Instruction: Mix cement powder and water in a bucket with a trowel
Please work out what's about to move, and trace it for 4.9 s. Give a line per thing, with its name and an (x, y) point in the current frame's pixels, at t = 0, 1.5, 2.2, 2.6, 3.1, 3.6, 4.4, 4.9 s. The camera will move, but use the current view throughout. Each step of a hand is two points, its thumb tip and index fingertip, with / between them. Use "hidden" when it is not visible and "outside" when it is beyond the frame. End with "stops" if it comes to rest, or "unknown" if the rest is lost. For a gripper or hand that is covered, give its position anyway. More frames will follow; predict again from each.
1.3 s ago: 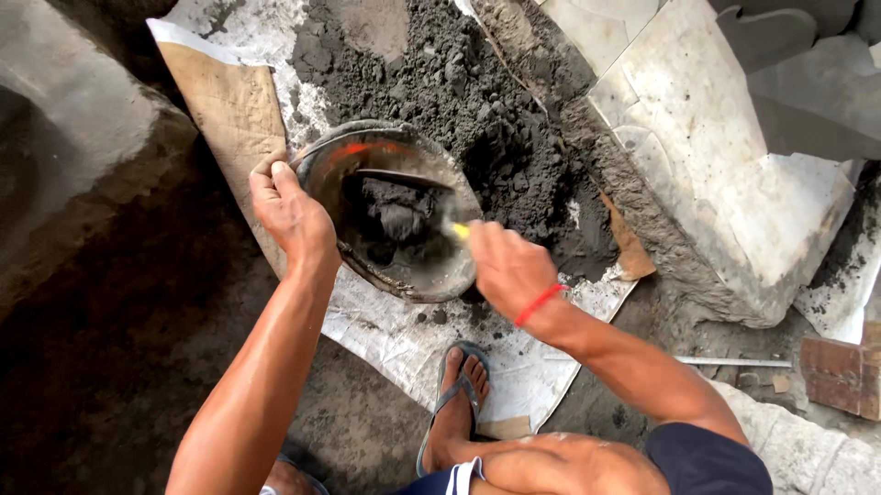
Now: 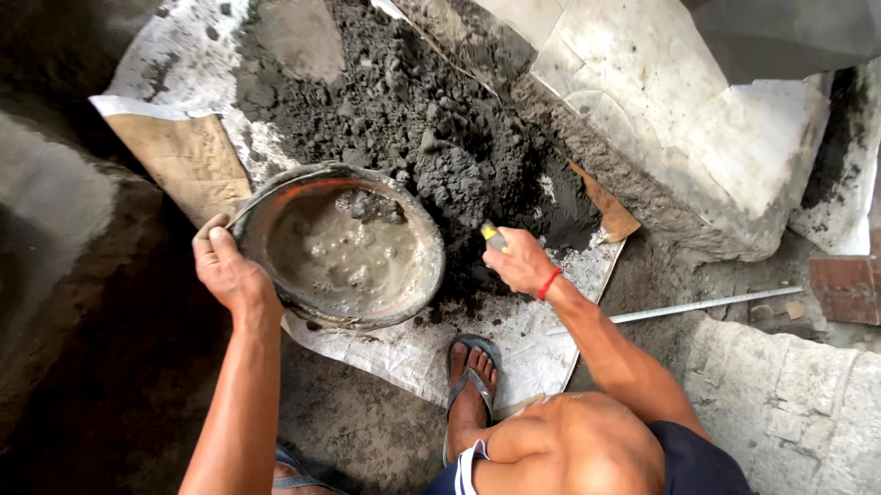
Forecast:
round mixing bucket: (339, 247) (354, 283) (347, 279) (347, 274) (350, 271) (344, 271) (355, 276) (355, 276)
trowel with yellow and grey handle: (476, 217) (455, 89) (473, 170) (472, 180) (483, 191) (417, 257) (430, 258) (430, 258)
long flat wooden stick: hidden hidden hidden hidden (397, 74) (397, 74) (415, 23) (357, 130)
left hand: (216, 226)/(224, 214) (259, 320)/(253, 337) (246, 322)/(266, 336) (245, 316)/(265, 324) (243, 316)/(262, 324) (239, 317)/(259, 322) (248, 324)/(270, 327) (246, 319)/(266, 321)
right hand: (490, 257)/(493, 261) (491, 125)/(486, 117) (504, 197)/(502, 185) (506, 204)/(505, 198) (529, 226)/(525, 222) (445, 280)/(447, 268) (443, 132)/(450, 124) (430, 168)/(432, 164)

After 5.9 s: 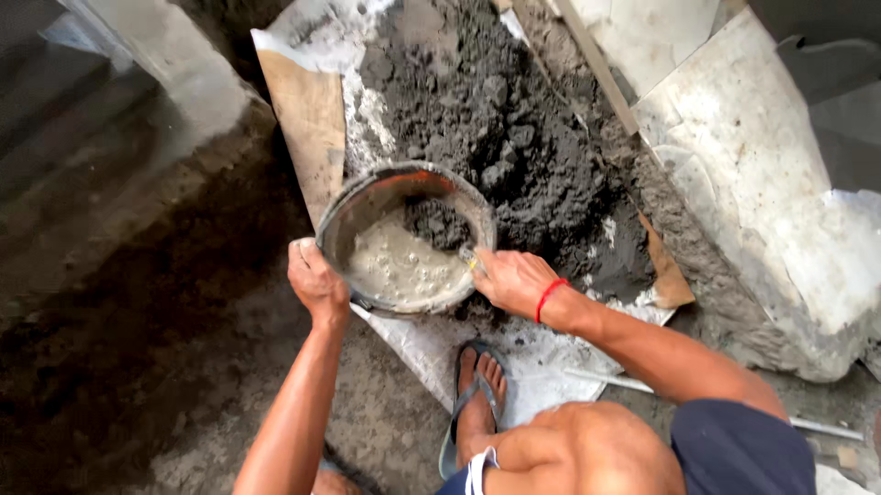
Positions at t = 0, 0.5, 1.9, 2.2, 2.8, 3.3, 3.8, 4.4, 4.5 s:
trowel with yellow and grey handle: (465, 253) (537, 231) (534, 215) (525, 225) (454, 240) (543, 241) (493, 155) (527, 146) (528, 153)
left hand: (305, 247)/(321, 259) (306, 232)/(315, 239) (318, 233)/(322, 238) (320, 229)/(325, 232) (317, 229)/(323, 230) (322, 237)/(328, 238) (316, 238)/(325, 247) (324, 232)/(325, 235) (321, 233)/(320, 234)
right hand: (473, 275)/(490, 266) (546, 282)/(559, 265) (538, 250)/(545, 247) (543, 270)/(545, 263) (498, 271)/(476, 242) (559, 260)/(559, 245) (497, 170)/(500, 158) (541, 186)/(539, 162) (546, 198)/(543, 174)

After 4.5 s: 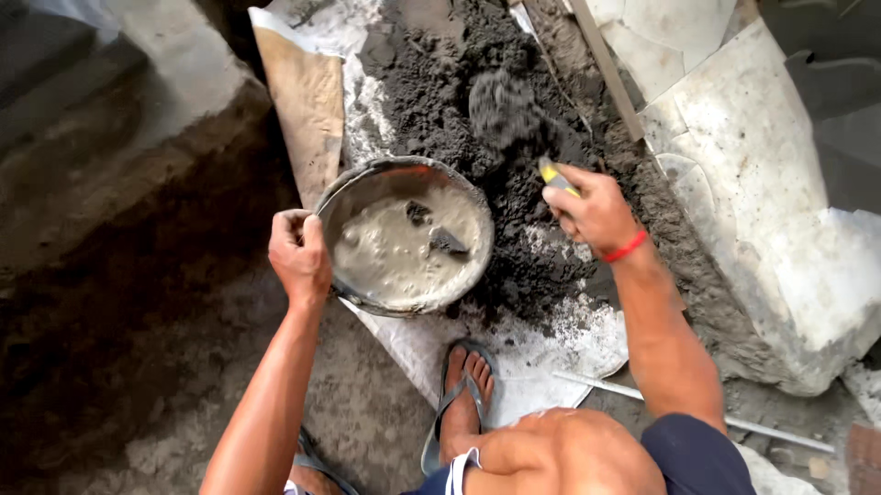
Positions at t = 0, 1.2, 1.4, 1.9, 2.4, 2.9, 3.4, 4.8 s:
round mixing bucket: (402, 237) (369, 268) (354, 274) (332, 275) (314, 268) (328, 271) (331, 269) (325, 284)
trowel with yellow and grey handle: (531, 148) (387, 254) (370, 251) (358, 270) (327, 249) (351, 274) (351, 298) (359, 296)
left hand: (312, 219)/(311, 220) (291, 308)/(303, 332) (274, 314)/(290, 340) (249, 270)/(255, 303) (231, 266)/(242, 299) (239, 262)/(260, 285) (247, 261)/(260, 292) (246, 256)/(261, 277)
right hand: (547, 197)/(545, 172) (424, 263)/(422, 257) (421, 266)/(424, 264) (381, 303)/(400, 293) (335, 235)/(343, 262) (370, 263)/(362, 291) (358, 307)/(360, 328) (362, 257)/(358, 281)

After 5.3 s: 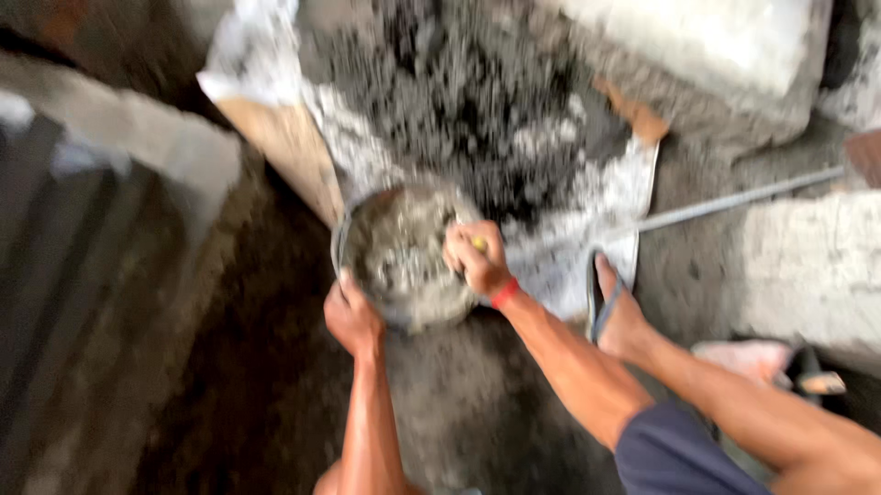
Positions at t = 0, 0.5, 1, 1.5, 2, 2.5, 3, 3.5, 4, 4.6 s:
trowel with yellow and grey handle: (447, 253) (456, 274) (457, 226) (426, 217) (449, 232) (453, 263) (431, 267) (420, 236) (399, 217) (369, 261)
right hand: (455, 247)/(467, 270) (466, 263)/(480, 291) (470, 238)/(476, 259) (421, 194)/(426, 218) (452, 202)/(458, 220) (471, 250)/(482, 267) (436, 259)/(449, 276) (427, 237)/(442, 252) (400, 215)/(407, 233) (351, 271)/(376, 271)

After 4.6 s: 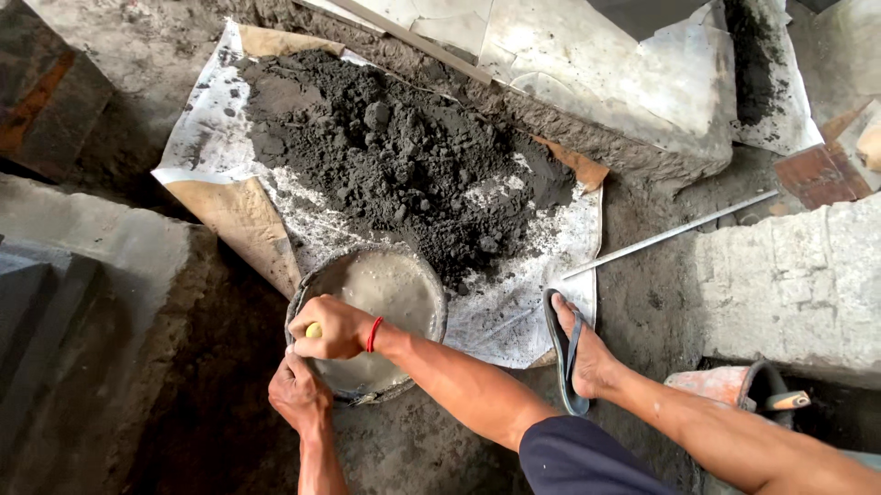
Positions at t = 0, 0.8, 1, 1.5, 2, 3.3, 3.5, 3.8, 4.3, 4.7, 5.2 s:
trowel with yellow and grey handle: (317, 334) (371, 329) (384, 317) (409, 321) (366, 280) (388, 328) (397, 332) (383, 328) (370, 302) (360, 275) (402, 287)
right hand: (298, 347)/(324, 343) (375, 339)/(390, 344) (394, 334)/(407, 343) (452, 346)/(469, 357) (359, 271)/(368, 291) (394, 328)/(415, 343) (404, 327)/(422, 345) (381, 317)/(394, 331) (374, 311)/(392, 322) (354, 268)/(364, 287) (401, 272)/(405, 291)

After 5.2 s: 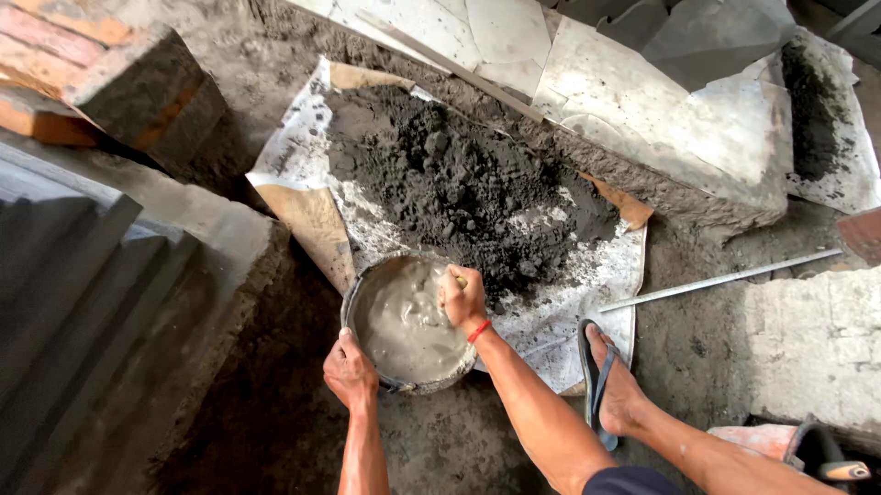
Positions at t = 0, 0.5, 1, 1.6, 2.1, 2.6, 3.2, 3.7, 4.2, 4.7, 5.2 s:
trowel with yellow and grey handle: (446, 292) (434, 315) (445, 322) (426, 315) (398, 275) (441, 300) (443, 327) (407, 276) (389, 316) (415, 310) (436, 320)
right hand: (447, 278)/(449, 295) (445, 308)/(448, 319) (449, 322)/(462, 340) (416, 302)/(427, 315) (403, 274)/(407, 288) (439, 295)/(442, 311) (456, 318)/(464, 335) (413, 276)/(418, 294) (377, 318)/(389, 327) (413, 310)/(426, 324) (444, 314)/(458, 333)

